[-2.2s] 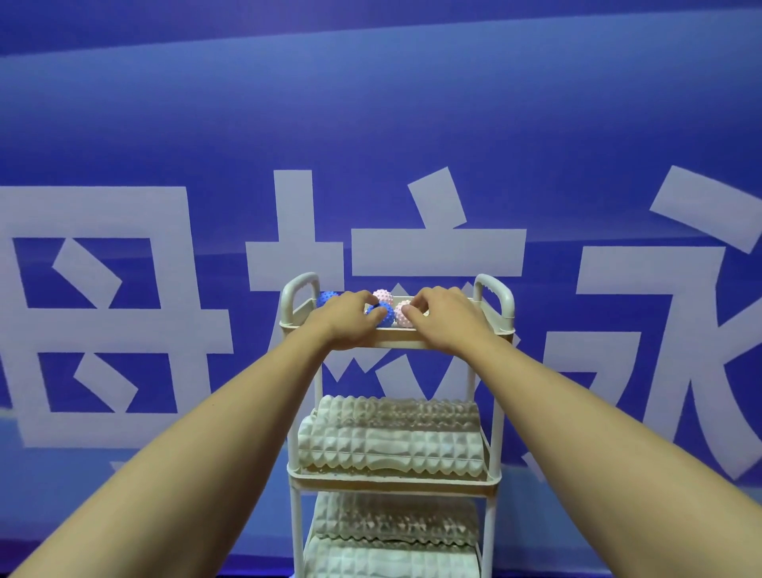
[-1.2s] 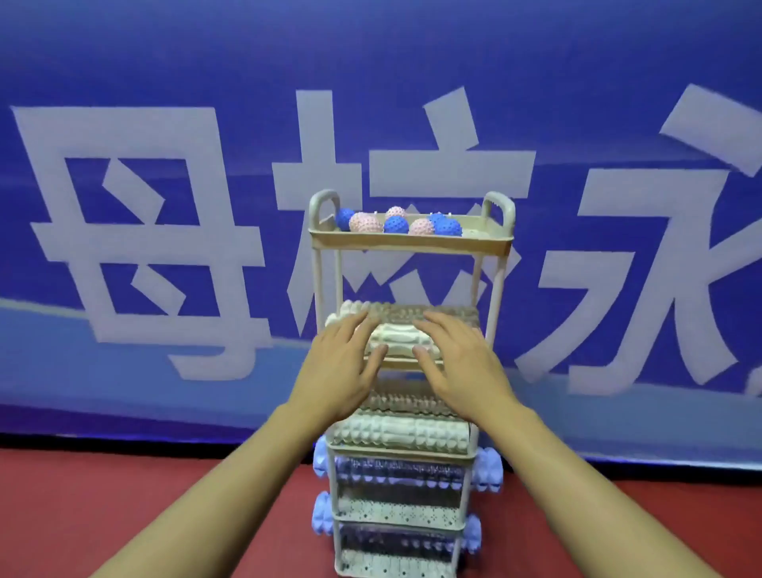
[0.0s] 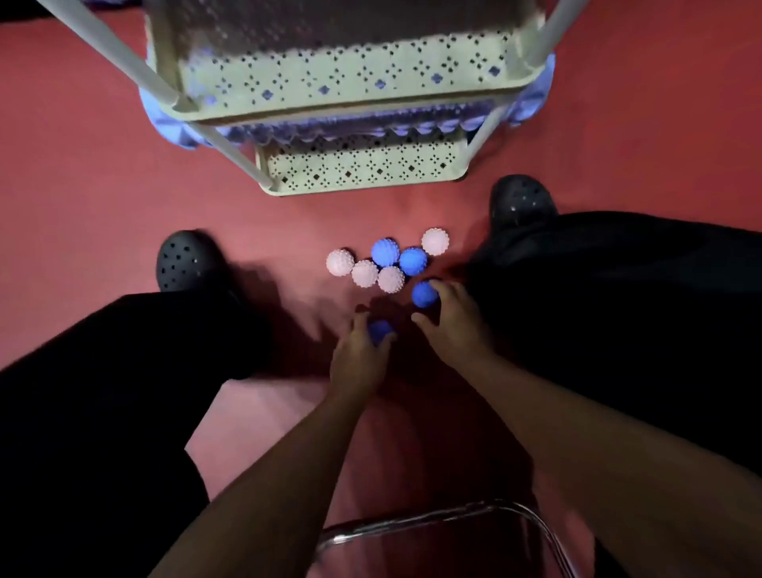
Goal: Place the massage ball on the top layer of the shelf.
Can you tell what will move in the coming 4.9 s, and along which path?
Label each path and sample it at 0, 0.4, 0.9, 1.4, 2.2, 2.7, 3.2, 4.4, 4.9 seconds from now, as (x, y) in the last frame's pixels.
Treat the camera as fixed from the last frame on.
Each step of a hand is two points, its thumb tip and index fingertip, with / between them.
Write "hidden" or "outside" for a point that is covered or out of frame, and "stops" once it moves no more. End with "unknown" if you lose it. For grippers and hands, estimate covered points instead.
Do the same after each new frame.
blue spiky massage ball: (380, 331) (364, 322) hidden hidden hidden hidden hidden hidden hidden
blue spiky massage ball: (425, 294) (424, 294) (407, 297) (412, 308) hidden hidden hidden hidden hidden
left hand: (393, 336)/(370, 317) (378, 323)/(357, 310) (371, 289)/(355, 254) (368, 287)/(350, 268) unknown
right hand: (416, 319)/(432, 287) (409, 305)/(426, 287) (380, 292)/(397, 266) (385, 290)/(402, 273) unknown

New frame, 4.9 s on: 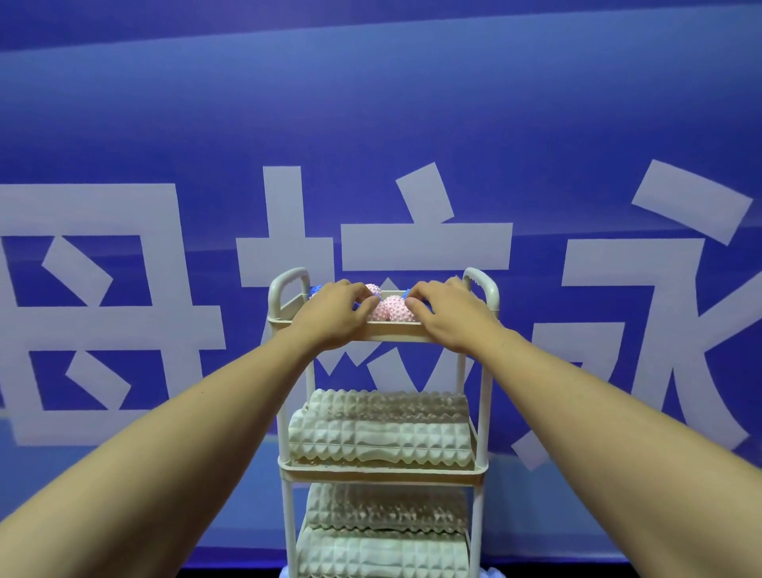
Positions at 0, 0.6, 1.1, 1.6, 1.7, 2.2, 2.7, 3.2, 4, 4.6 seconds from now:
left hand: (377, 297)/(370, 298) (363, 418)/(358, 385) outside outside outside outside outside outside outside outside
right hand: (410, 298)/(411, 296) (408, 432)/(404, 396) outside outside outside outside outside outside outside outside

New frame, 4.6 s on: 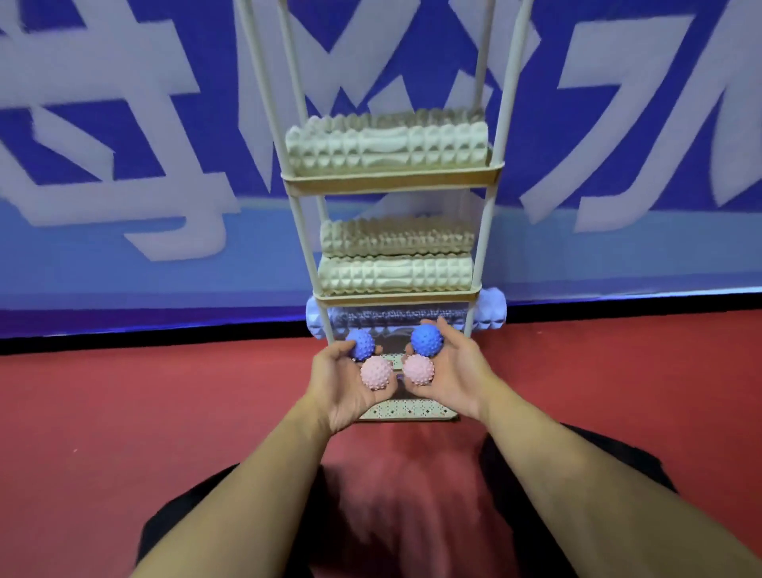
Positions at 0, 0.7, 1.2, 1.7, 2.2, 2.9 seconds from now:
pink spiky massage ball: (377, 373) (324, 59) hidden hidden hidden hidden
pink spiky massage ball: (418, 369) outside hidden hidden hidden hidden
blue spiky massage ball: (360, 344) outside outside outside outside outside
blue spiky massage ball: (426, 340) outside outside outside outside outside
left hand: (364, 342)/(383, 344) outside outside outside outside outside
right hand: (433, 320)/(419, 331) outside outside outside outside outside

